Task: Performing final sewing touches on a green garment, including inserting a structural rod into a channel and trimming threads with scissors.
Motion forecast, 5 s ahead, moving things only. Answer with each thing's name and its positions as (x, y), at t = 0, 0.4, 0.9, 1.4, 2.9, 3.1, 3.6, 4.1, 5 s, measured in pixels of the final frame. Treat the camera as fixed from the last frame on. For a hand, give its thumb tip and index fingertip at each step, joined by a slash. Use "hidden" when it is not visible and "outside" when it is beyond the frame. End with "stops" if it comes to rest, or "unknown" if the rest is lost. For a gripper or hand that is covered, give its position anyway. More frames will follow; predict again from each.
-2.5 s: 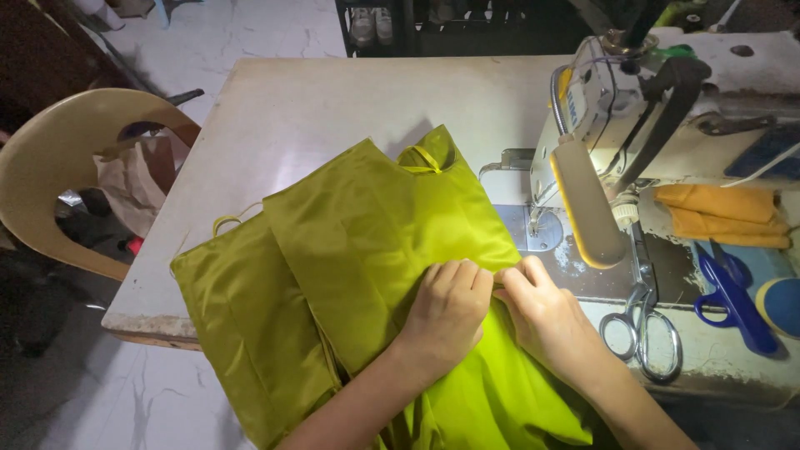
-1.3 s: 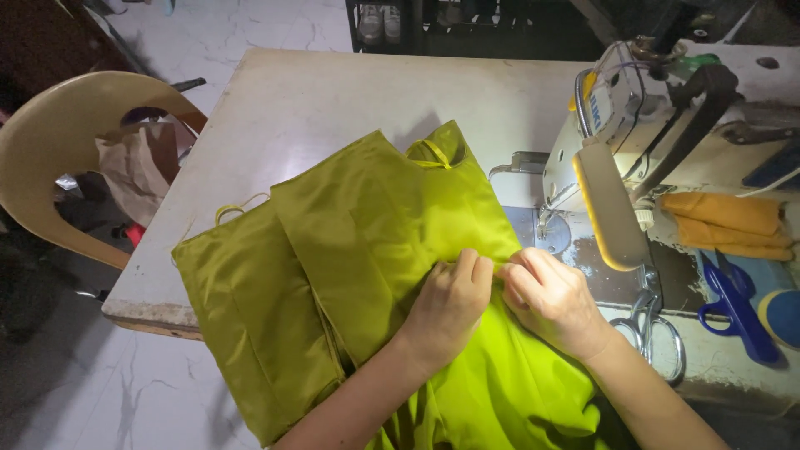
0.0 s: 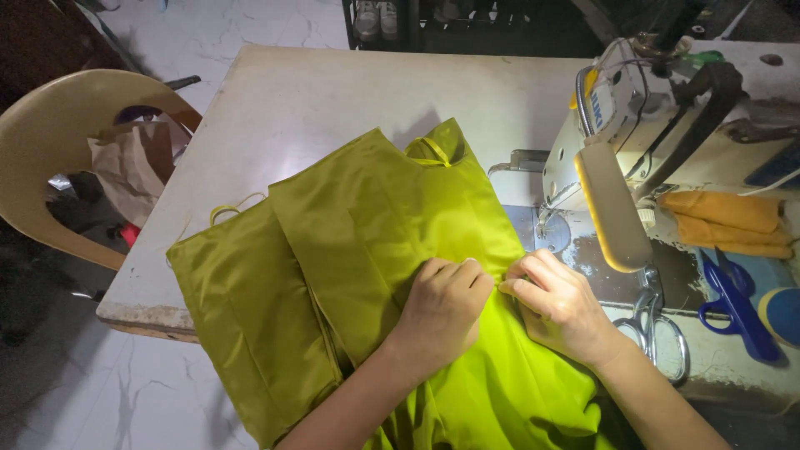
left hand: (459, 300)/(473, 303) (463, 289)/(472, 302) (472, 282)/(478, 296) (472, 333)/(491, 297) (450, 164)/(437, 158) (443, 171)/(437, 165) (470, 285)/(480, 283) (464, 277)/(475, 282) (462, 277)/(467, 290)
right hand: (519, 280)/(510, 289) (522, 282)/(499, 282) (516, 285)/(502, 290) (511, 273)/(498, 275) (506, 276)/(497, 285) (510, 274)/(500, 284) (511, 271)/(507, 285) (508, 267)/(505, 276) (506, 266)/(498, 277)

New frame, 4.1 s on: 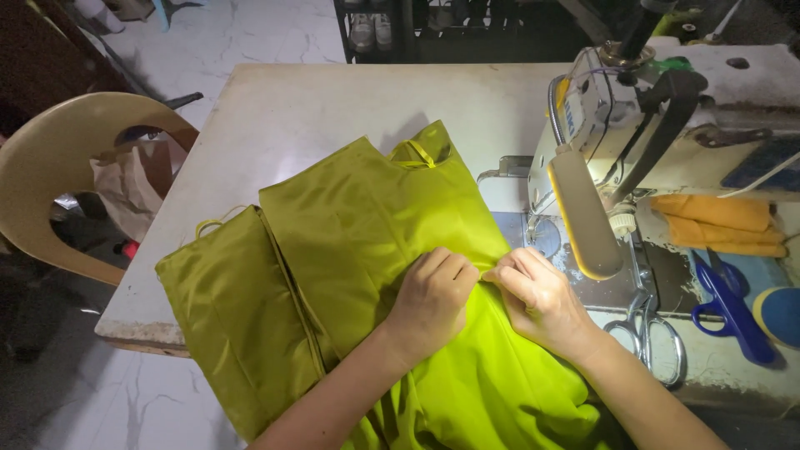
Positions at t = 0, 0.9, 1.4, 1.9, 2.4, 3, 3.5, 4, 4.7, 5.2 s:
green satin garment: (379, 300) (373, 297) (374, 264) (394, 258) (383, 259) (367, 298) stops
green-headed sewing pin: hidden hidden hidden hidden outside (625, 302) (491, 281) (488, 281) hidden hidden
left hand: (453, 285)/(464, 290) (451, 285)/(456, 298) (460, 291)/(475, 285) (462, 286)/(479, 282) (467, 292)/(480, 285) (450, 304)/(466, 296) (449, 297)/(455, 302) (459, 290)/(464, 291) (453, 286)/(460, 288) (450, 286)/(461, 286)
right hand: (495, 274)/(492, 283) (494, 273)/(486, 284) (508, 297)/(493, 282) outside outside (672, 310)/(639, 307) (510, 282)/(500, 285) (519, 289)/(496, 284) (509, 324)/(492, 321) (509, 324)/(480, 297)

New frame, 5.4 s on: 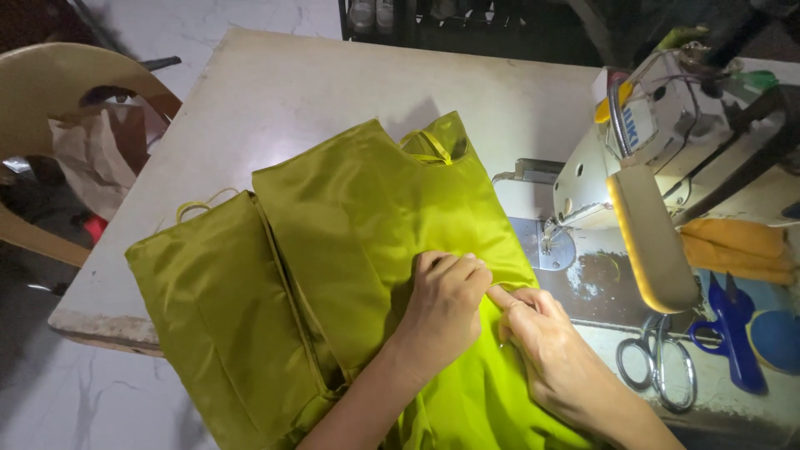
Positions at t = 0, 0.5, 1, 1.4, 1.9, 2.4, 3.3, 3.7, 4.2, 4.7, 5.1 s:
right hand: (528, 339)/(489, 286) (535, 332)/(525, 345) (543, 286)/(529, 295) (496, 287)/(496, 283) (490, 286)/(496, 283) (504, 271)/(513, 284) (507, 284)/(492, 291) (499, 288)/(494, 285) (506, 282)/(503, 289) (617, 297)/(599, 268) (485, 329)/(486, 296)

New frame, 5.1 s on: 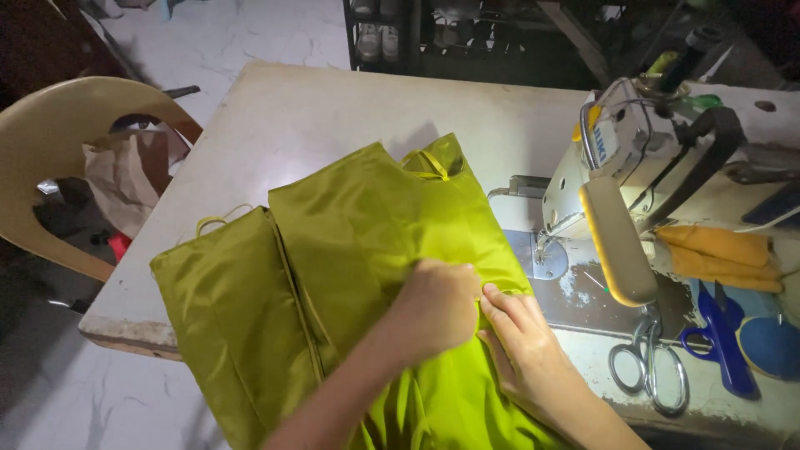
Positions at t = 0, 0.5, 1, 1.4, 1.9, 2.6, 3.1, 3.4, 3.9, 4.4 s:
green-headed sewing pin: hidden hidden hidden hidden (573, 278) (560, 289) (494, 294) stops
left hand: (463, 295)/(467, 297) (448, 184)/(432, 185) (460, 229)/(469, 215) (456, 306)/(466, 312) (443, 309)/(451, 313) (446, 307)/(462, 311) (457, 303)/(465, 311) (455, 306)/(464, 313) (460, 300)/(462, 310) (455, 306)/(459, 317)
right hand: (481, 333)/(481, 302) (503, 351)/(484, 301) (502, 360)/(485, 315) (499, 344)/(487, 312) (576, 302)/(571, 282) (578, 296)/(563, 293) (521, 304)/(501, 297) (514, 310)/(512, 313) (516, 306)/(506, 296) (508, 298)/(504, 305)

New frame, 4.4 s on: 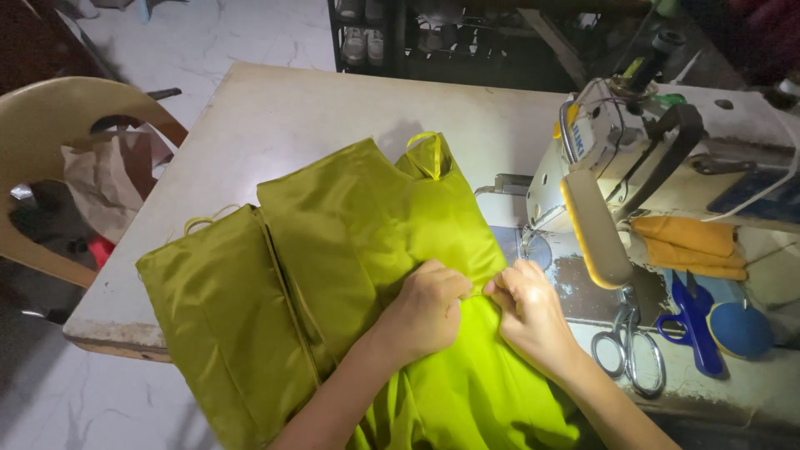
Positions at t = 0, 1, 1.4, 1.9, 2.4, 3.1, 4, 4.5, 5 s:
green satin garment: (371, 304) (363, 317) (366, 318) (364, 316) (356, 329) (357, 336) (349, 336) stops
green-headed sewing pin: (484, 291) (479, 317) (478, 315) (476, 313) hidden hidden hidden hidden hidden
left hand: (448, 299)/(451, 310) (436, 324)/(462, 329) (438, 323)/(466, 327) (441, 325)/(459, 332) (353, 356)/(359, 336) (340, 375)/(341, 354) (360, 352)/(375, 332) (389, 367)/(402, 327) (409, 308)/(411, 334)
right hand: (498, 291)/(494, 298) (494, 314)/(493, 325) (493, 314)/(495, 326) (489, 316)/(485, 320) (482, 334)/(470, 318) (467, 341)/(447, 306) (418, 349)/(406, 311) (448, 326)/(425, 308) (447, 320)/(427, 317)

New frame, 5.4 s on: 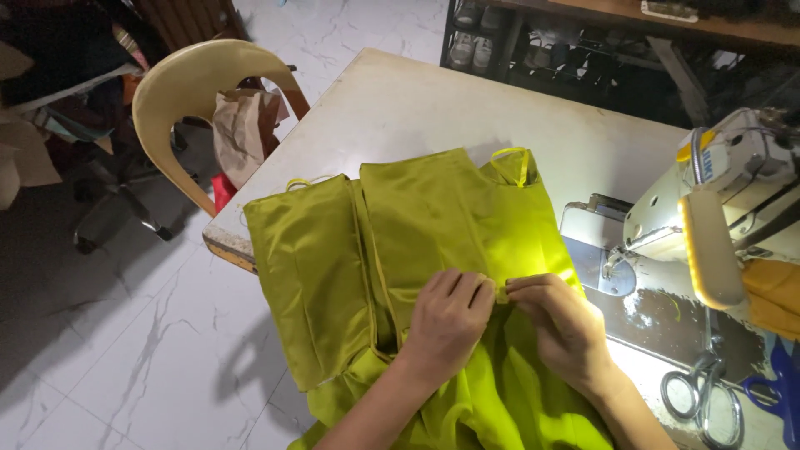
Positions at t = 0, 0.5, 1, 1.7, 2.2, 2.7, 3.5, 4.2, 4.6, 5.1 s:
left hand: (483, 282)/(486, 290) (494, 282)/(497, 281) (461, 292)/(477, 291) (465, 306)/(457, 307) (446, 295)/(449, 302) (458, 356)/(475, 315) (458, 356)/(467, 341) (423, 320)/(433, 306) (416, 293)/(429, 300) (418, 312)/(440, 303)
right hand: (529, 302)/(512, 297) (513, 296)/(506, 285) (512, 299)/(506, 289) (512, 296)/(505, 293) (503, 300)/(494, 294) (511, 302)/(489, 293) (479, 320)/(461, 305) (469, 309)/(455, 303) (465, 306)/(462, 292) (460, 299)/(460, 292)

